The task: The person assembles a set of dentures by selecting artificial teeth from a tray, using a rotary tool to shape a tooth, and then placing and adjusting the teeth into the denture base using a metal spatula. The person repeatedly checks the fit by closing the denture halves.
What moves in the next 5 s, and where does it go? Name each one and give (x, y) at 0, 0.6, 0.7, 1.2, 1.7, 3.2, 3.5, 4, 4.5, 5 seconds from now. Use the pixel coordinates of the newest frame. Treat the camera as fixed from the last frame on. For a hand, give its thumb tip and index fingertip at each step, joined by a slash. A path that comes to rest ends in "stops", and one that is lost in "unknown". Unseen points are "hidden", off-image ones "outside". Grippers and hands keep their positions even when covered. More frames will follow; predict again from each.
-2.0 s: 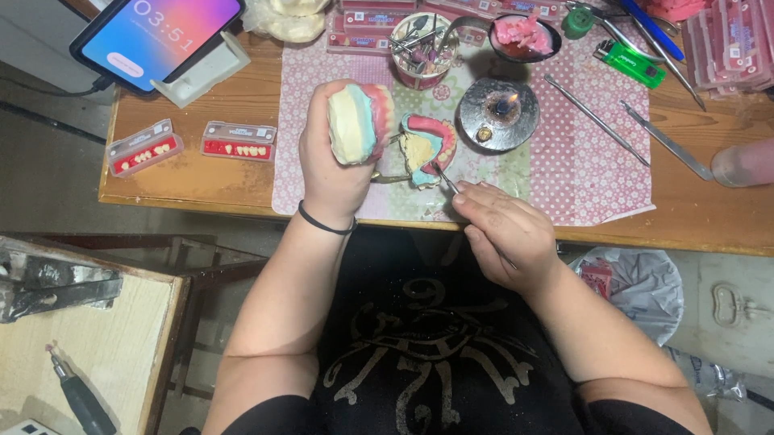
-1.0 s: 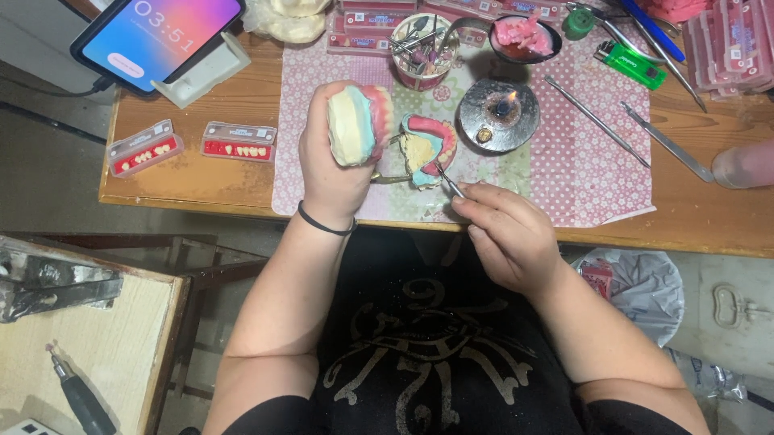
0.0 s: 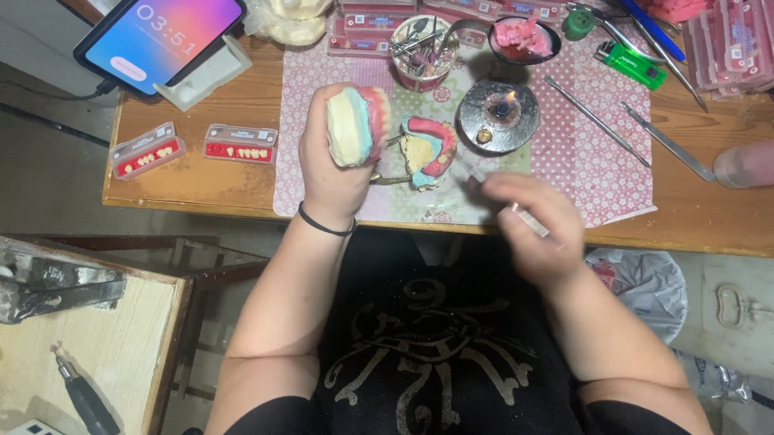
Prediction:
hinged articulator with denture casts: (387, 147) (357, 153) (350, 157) (321, 168) (314, 171) stops
metal wax spatula: (520, 211) (631, 120) (617, 125) (568, 147) hidden (565, 152) stops
left hand: (388, 138)/(356, 92) (350, 127)/(329, 100) (341, 126)/(331, 104) (298, 135)/(286, 112) (285, 137)/(284, 117) stops
right hand: (502, 204)/(491, 191) (609, 126)/(604, 101) (613, 190)/(607, 98) (557, 142)/(560, 142) (352, 90)/(341, 99) (376, 196)/(377, 189) (383, 200)/(377, 182) (381, 201)/(381, 190) stops

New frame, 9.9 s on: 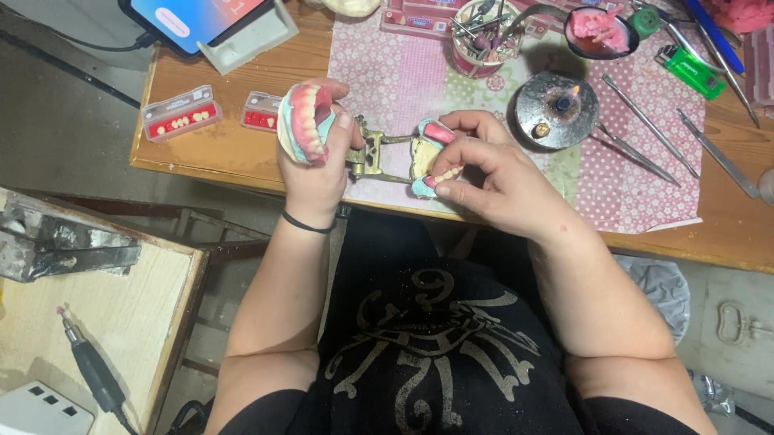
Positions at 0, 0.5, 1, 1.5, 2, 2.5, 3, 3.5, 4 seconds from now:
hinged articulator with denture casts: (369, 149) (369, 149) (370, 151) (401, 138) (472, 172) (460, 217) stops
metal wax spatula: (637, 153) (637, 153) (627, 151) (673, 120) (663, 139) (636, 134) (585, 196) (591, 199) (578, 200)
left hand: (343, 113)/(341, 96) (344, 113)/(340, 96) (350, 108)/(314, 81) (392, 61)/(339, 27) (543, 75)/(535, 27) (531, 161)/(532, 132) (519, 164)/(527, 133) (515, 160)/(524, 132) (516, 157)/(523, 132)
right hand: (436, 189)/(435, 178) (437, 188)/(436, 177) (641, 138)/(661, 136) (632, 160)/(643, 128) (644, 122)/(629, 115) (644, 125)/(616, 111) (555, 184)/(582, 191) (552, 181)/(586, 196) (544, 179)/(574, 197)

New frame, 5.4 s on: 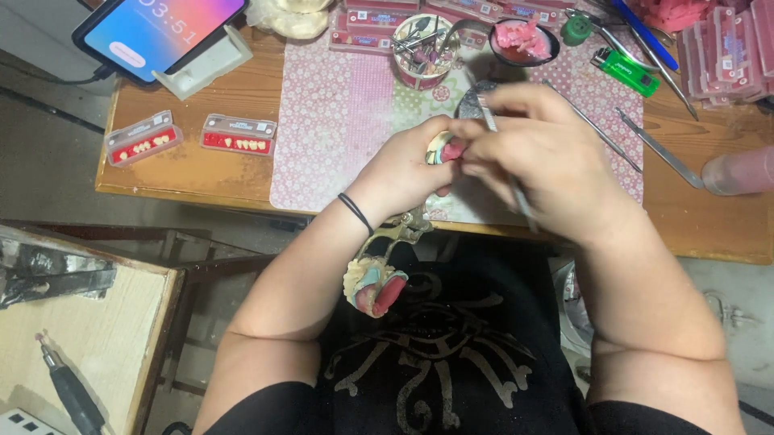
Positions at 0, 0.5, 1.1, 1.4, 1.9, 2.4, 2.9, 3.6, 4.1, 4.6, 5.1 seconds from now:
hinged articulator with denture casts: (404, 226) (401, 228) (406, 228) (405, 225) (406, 224) (405, 225) (406, 224) (374, 138) (370, 109) (350, 103) (330, 107)
metal wax spatula: (501, 151) (450, 153) (486, 144) (656, 19) (628, 24) (619, 27) (643, 29) (580, 144) (571, 146) (573, 152) (573, 152)
left hand: (459, 169)/(470, 138) (459, 163)/(451, 172) (468, 166)/(475, 134) (471, 167)/(465, 154) (470, 168)/(462, 155) (467, 168)/(463, 144) (465, 169)/(464, 148) (364, 24)/outside outside outside (292, 3)/outside
right hand: (468, 161)/(474, 158) (451, 149)/(438, 137) (483, 132)/(461, 109) (602, 22)/(590, 15) (560, 15)/outside (576, 12)/(601, 9) (597, 8)/(614, 4) (581, 142)/(575, 135) (560, 144)/(565, 135) (500, 175)/(527, 183) (378, 207)/(402, 139)

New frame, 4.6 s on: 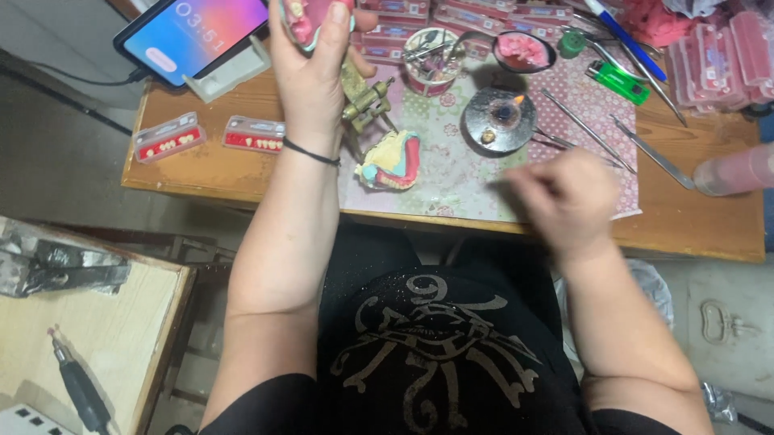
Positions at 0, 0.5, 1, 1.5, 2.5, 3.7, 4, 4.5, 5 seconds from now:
hinged articulator with denture casts: (365, 103) (349, 105) (402, 150) (412, 160) (402, 164) (360, 147) stops
left hand: (337, 4)/outside (320, 12)/outside (410, 133)/(412, 85) (358, 147)/(424, 106) (364, 163)/(406, 117) (349, 122)/(326, 79) (349, 116)/(326, 79) (352, 114)/(325, 77) (350, 120)/(323, 76)
right hand: (503, 172)/(527, 180) (388, 202)/(411, 138) (428, 198)/(418, 137) (434, 195)/(425, 136) (418, 205)/(426, 145) (394, 198)/(397, 187) (393, 196)/(398, 193) stops

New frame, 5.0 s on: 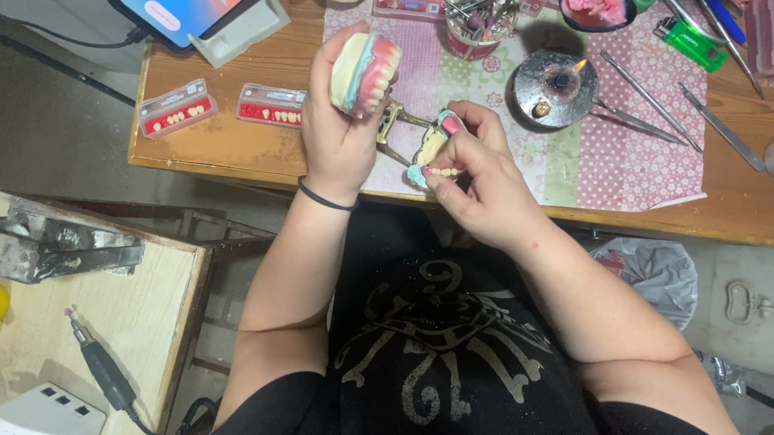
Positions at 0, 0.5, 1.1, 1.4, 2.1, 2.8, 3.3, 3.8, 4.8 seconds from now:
hinged articulator with denture casts: (392, 121) (392, 120) (390, 119) (400, 84) (403, 77) stops
clear tooth tray with red insert: (177, 109) (177, 109) (177, 109) (177, 109) (177, 109) (175, 117) (221, 138) stops
clear tooth tray with red insert: (270, 105) (270, 105) (270, 105) (270, 105) (270, 105) (250, 92) (257, 83) (258, 82) (246, 89)
left hand: (389, 91)/(356, 36) (388, 92)/(355, 33) (384, 78)/(351, 30) (387, 19)/outside (382, 127)/(351, 71) (143, 132)/(143, 106) (227, 135)/(224, 124) (224, 150)/(222, 133) (242, 198)/(226, 194)
right hand: (430, 178)/(438, 174) (432, 176)/(440, 172) (427, 192)/(440, 145) (435, 180)/(473, 89) (430, 181)/(478, 91) (242, 213)/(239, 115) (251, 217)/(231, 125) (252, 213)/(233, 124) (254, 199)/(237, 191)

